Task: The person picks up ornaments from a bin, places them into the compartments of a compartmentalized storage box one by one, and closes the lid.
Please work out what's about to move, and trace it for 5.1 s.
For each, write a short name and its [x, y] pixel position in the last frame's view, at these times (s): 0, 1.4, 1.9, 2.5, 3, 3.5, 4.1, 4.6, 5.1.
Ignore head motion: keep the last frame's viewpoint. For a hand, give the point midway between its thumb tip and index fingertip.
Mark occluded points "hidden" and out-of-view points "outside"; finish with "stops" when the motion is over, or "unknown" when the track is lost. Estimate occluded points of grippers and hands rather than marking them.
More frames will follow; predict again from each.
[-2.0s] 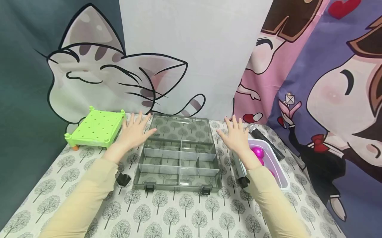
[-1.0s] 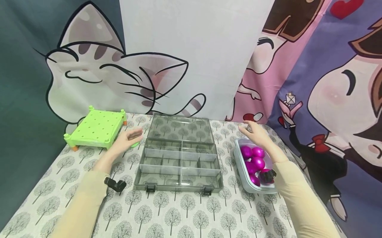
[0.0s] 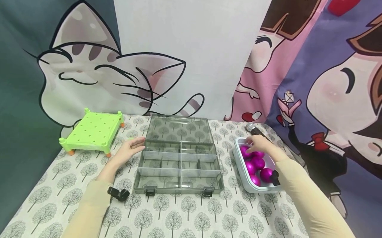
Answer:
magenta ball ornament: [245, 151] [243, 150] [245, 149] [248, 138] [238, 129] [213, 119] [181, 119] [165, 126] [161, 137]
right hand: [246, 149] [242, 153] [245, 150] [248, 138] [238, 128] [212, 118] [180, 118] [163, 125] [159, 136]

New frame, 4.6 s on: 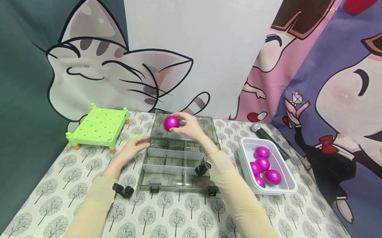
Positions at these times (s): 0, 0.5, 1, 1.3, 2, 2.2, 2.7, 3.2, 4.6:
magenta ball ornament: [171, 124] [167, 134] [168, 140] [167, 140] [167, 142] [167, 142] [166, 146] stops
right hand: [169, 123] [164, 134] [165, 139] [165, 141] [163, 143] [163, 142] [164, 142] [167, 139] [240, 123]

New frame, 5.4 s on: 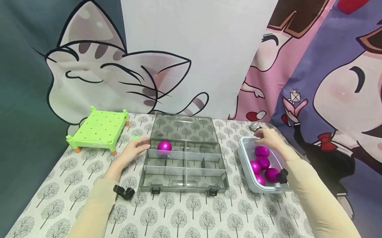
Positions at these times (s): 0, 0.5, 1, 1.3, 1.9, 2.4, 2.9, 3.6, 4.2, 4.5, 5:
magenta ball ornament: [262, 152] [262, 152] [262, 153] [261, 152] [261, 152] [261, 153] [260, 153] [261, 153] [261, 148] [260, 141] [248, 127]
right hand: [256, 139] [258, 146] [257, 150] [258, 152] [260, 155] [260, 156] [260, 155] [260, 154] [260, 149] [259, 142] [247, 125]

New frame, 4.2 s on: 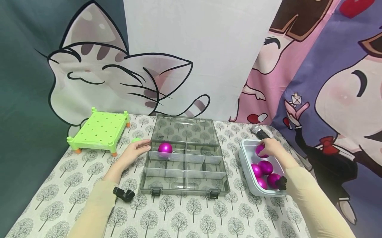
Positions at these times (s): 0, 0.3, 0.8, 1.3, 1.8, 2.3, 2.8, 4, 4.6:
magenta ball ornament: [262, 151] [261, 144] [250, 129] [230, 122] [211, 130] [202, 141] [202, 146] [203, 151] [211, 152]
right hand: [261, 151] [261, 144] [249, 128] [229, 121] [209, 129] [199, 141] [199, 146] [202, 148] [204, 143]

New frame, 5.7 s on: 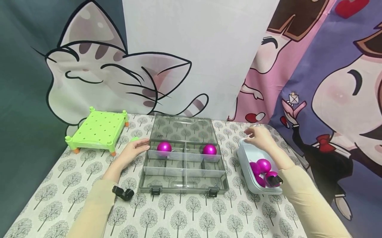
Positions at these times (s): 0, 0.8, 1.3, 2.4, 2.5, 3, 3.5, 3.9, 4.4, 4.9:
magenta ball ornament: [254, 169] [254, 169] [256, 170] [254, 164] [254, 163] [255, 155] [255, 143] [247, 132] [224, 122] [192, 118]
right hand: [245, 137] [251, 162] [251, 166] [252, 168] [252, 166] [253, 155] [252, 142] [245, 130] [222, 119] [189, 115]

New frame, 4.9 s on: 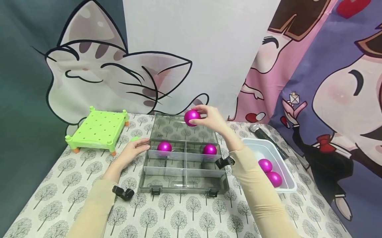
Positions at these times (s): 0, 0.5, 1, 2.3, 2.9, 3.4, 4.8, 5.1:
magenta ball ornament: [192, 118] [166, 125] [158, 140] [156, 158] [154, 161] stops
right hand: [190, 115] [163, 122] [153, 139] [150, 159] [150, 159] [151, 154] [199, 127] [215, 127]

